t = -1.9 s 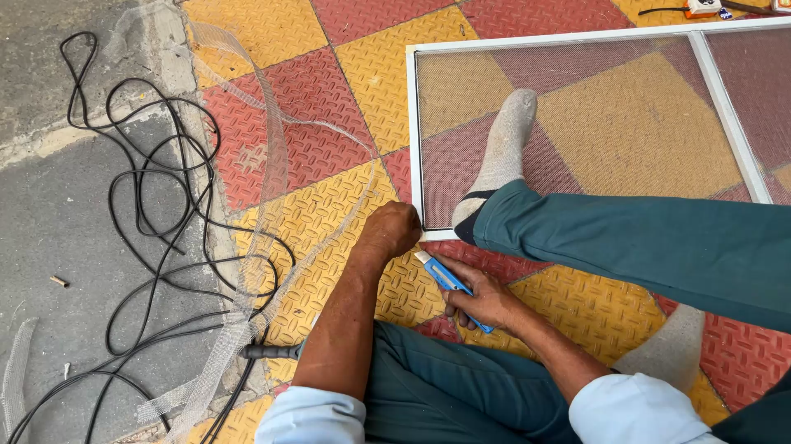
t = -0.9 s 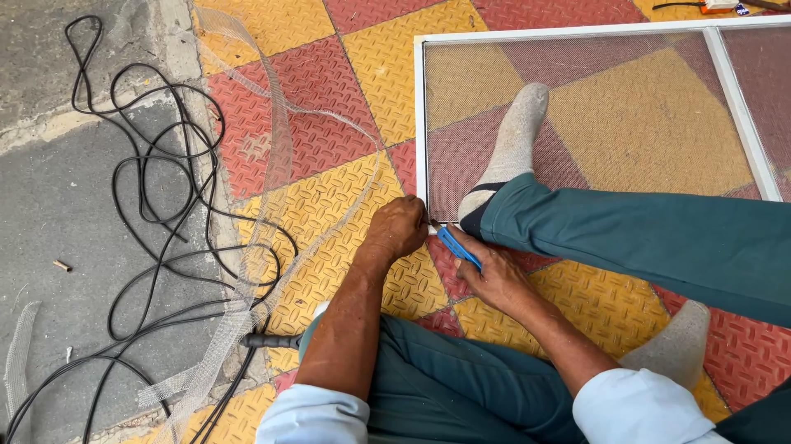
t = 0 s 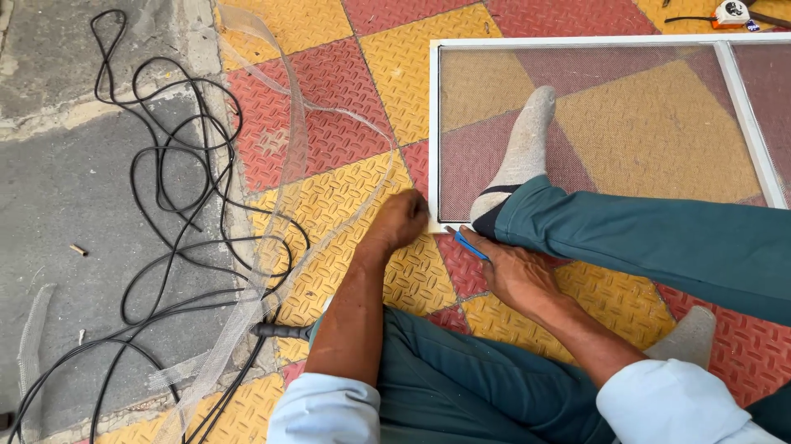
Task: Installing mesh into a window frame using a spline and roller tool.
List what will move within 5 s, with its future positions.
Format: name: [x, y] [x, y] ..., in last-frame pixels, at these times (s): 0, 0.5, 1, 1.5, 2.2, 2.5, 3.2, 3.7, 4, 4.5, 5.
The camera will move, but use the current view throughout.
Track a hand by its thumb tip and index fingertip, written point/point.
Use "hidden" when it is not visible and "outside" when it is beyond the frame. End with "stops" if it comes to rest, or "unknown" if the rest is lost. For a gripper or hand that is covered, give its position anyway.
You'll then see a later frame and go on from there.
blue utility knife: [471, 247] [475, 241] [476, 246] [476, 251] [468, 247] [467, 251] [470, 257] [469, 256] [468, 255] [467, 254] [465, 268]
left hand: [424, 211]/[422, 209] [431, 226]/[426, 215] [428, 216]/[429, 214] [423, 200]/[425, 195] [436, 226]/[434, 221] [429, 221]/[430, 213] [443, 205]/[427, 206] [448, 207]/[426, 203] [446, 208]/[425, 202] [446, 208]/[424, 204] [451, 213]/[427, 204]
right hand: [483, 264]/[463, 227] [474, 257]/[469, 217] [475, 262]/[474, 222] [476, 266]/[473, 230] [467, 264]/[470, 220] [466, 267]/[467, 221] [463, 279]/[460, 229] [463, 283]/[459, 229] [464, 285]/[467, 237] [469, 275]/[460, 225] [460, 282]/[460, 238]

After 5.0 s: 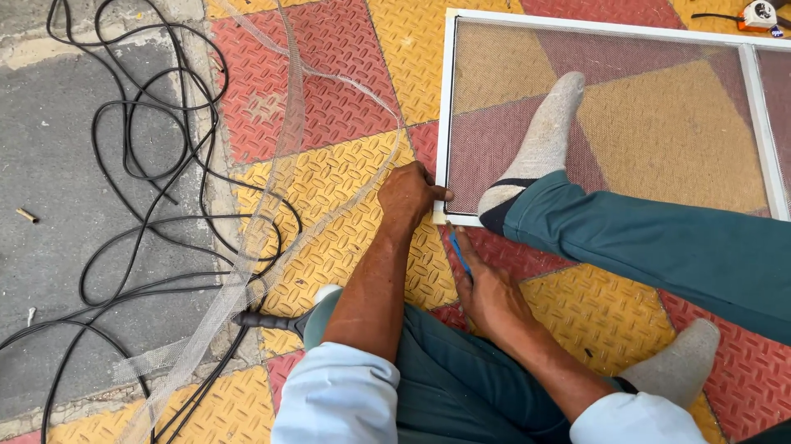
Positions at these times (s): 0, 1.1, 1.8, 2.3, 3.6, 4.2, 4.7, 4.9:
black spline roller with two white wheels: [283, 323] [283, 323] [119, 383] [598, 223] [497, 225] [464, 227] [427, 240] [447, 217]
left hand: [453, 199]/[427, 187] [317, 233]/[320, 216] [157, 389]/[144, 390] [558, 231]/[526, 196] [432, 223]/[426, 227] [425, 216]/[426, 220] [425, 207]/[431, 200] [427, 210]/[427, 211]
right hand: [458, 271]/[462, 226] [492, 279]/[490, 235] [729, 63]/outside [676, 209]/[568, 143] [491, 242]/[473, 228] [461, 245]/[445, 233] [443, 247]/[452, 238] [453, 234]/[462, 229]

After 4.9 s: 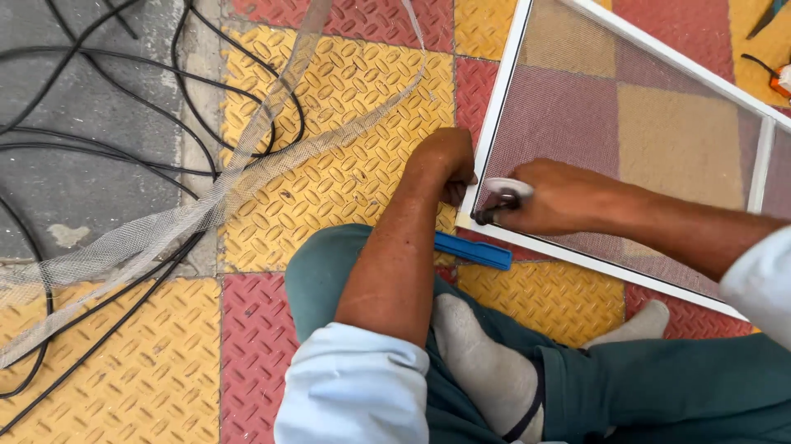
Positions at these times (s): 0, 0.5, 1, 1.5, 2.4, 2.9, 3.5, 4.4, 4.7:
black spline roller with two white wheels: [502, 200] [550, 225] [528, 214] [489, 208] [574, 269] [563, 265] [573, 271] [531, 239] [527, 241]
left hand: [464, 181]/[462, 182] [469, 188]/[461, 192] [466, 181]/[466, 187] [473, 191]/[471, 192] [506, 200]/[496, 203] [494, 204]/[492, 197] [649, 201]/[609, 174] [603, 280]/[615, 256] [610, 282]/[619, 265]
right hand: [497, 220]/[504, 218] [525, 236]/[518, 214] [512, 233]/[494, 210] [496, 225]/[509, 224] [562, 266]/[547, 246] [552, 262]/[537, 245] [541, 258]/[539, 274] [533, 257]/[529, 231] [532, 269]/[531, 247]

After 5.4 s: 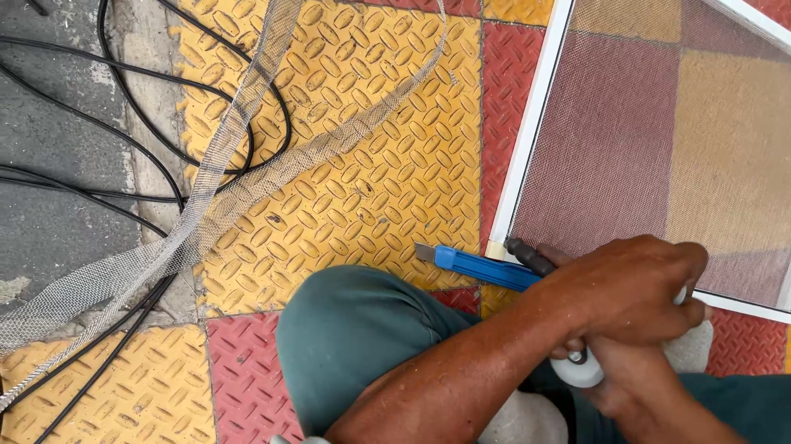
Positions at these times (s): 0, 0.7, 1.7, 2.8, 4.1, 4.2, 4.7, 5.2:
black spline roller with two white wheels: [562, 284] [621, 265] [566, 280] [589, 248] [753, 315] [758, 320] [770, 318] [776, 278]
white window frame with mesh: [674, 148] [674, 148] [674, 148] [674, 148] [740, 151] [729, 176] [751, 191] [728, 158]
left hand: [699, 315]/[675, 290] [710, 204]/[657, 193] [693, 338]/[674, 287] [466, 210]/[483, 172] [490, 183]/[475, 129] [488, 186]/[469, 145] [476, 170]/[432, 144] [502, 182]/[465, 177]
right hand: [573, 285]/[560, 297] [564, 235]/[576, 244] [582, 273]/[552, 242] [546, 238]/[522, 231] [773, 283]/[756, 265] [776, 293]/[776, 285] [769, 296]/[765, 299] outside

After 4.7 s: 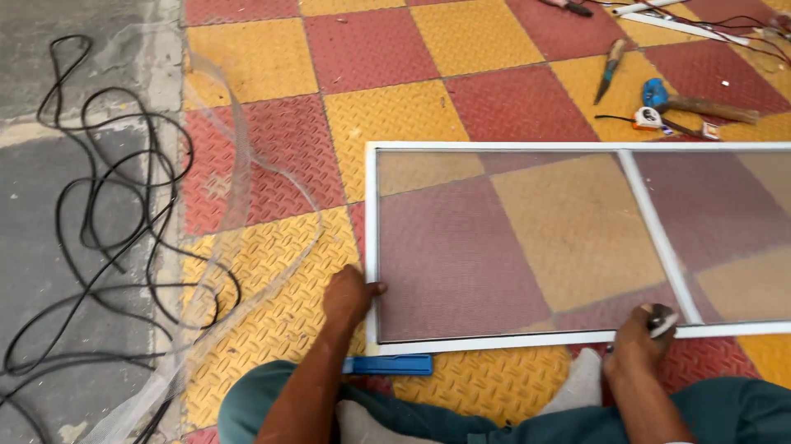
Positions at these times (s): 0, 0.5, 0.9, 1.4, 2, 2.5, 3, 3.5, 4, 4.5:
black spline roller with two white wheels: [659, 324] [649, 292] [569, 288] [470, 356] [468, 355] [457, 312] [443, 321] [483, 335] [471, 328] [501, 328]
white window frame with mesh: [587, 241] [566, 227] [528, 227] [471, 230] stops
left hand: [383, 288]/[356, 281] [409, 289]/[388, 294] [412, 292]/[398, 305] [407, 296]/[405, 283] [403, 280]/[409, 277] [405, 268]/[412, 268] [405, 265]/[410, 265] [426, 265]/[407, 255] [513, 355]/[500, 297] [501, 316]/[494, 282]
right hand: [644, 307]/[649, 310] [642, 269]/[648, 260] [555, 267]/[551, 255] [452, 349]/[450, 335] [450, 347]/[450, 335] [447, 322]/[432, 309] [434, 335]/[415, 321] [480, 350]/[470, 319] [533, 346]/[519, 333] [647, 364]/[639, 354]

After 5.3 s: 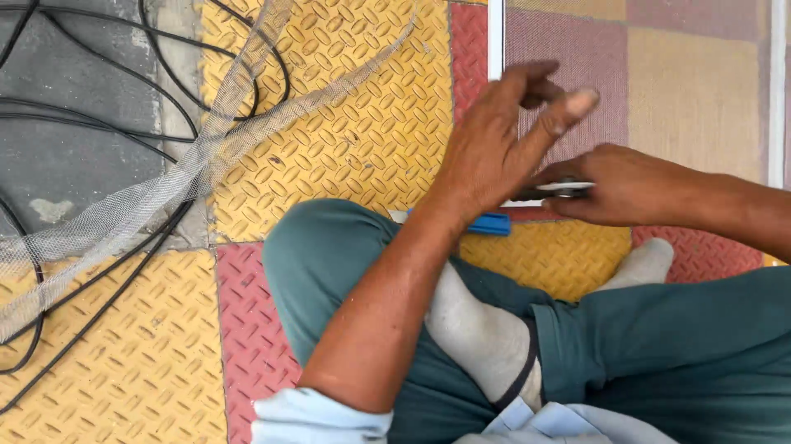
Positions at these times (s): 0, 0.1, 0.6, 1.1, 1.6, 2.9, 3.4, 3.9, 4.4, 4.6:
black spline roller with two white wheels: [552, 190] [567, 192] [546, 228] [516, 223] [488, 218] [571, 248] [553, 251] [548, 249] [538, 247] [528, 244]
left hand: [582, 110]/[549, 68] [548, 76]/[518, 63] [530, 78]/[504, 82] [612, 173]/[541, 197] [490, 112]/[482, 152] [520, 170]/[510, 165] [635, 278]/[585, 234] [633, 260]/[569, 239] [641, 256]/[597, 252] [611, 244]/[581, 243]
right hand: [541, 214]/[528, 193] [554, 217]/[532, 187] [543, 245]/[509, 215] [536, 243]/[530, 235] [520, 226]/[508, 215] [556, 242]/[540, 227] [540, 279]/[530, 273] [551, 272]/[538, 269] [524, 269]/[508, 274] [508, 274]/[492, 280]

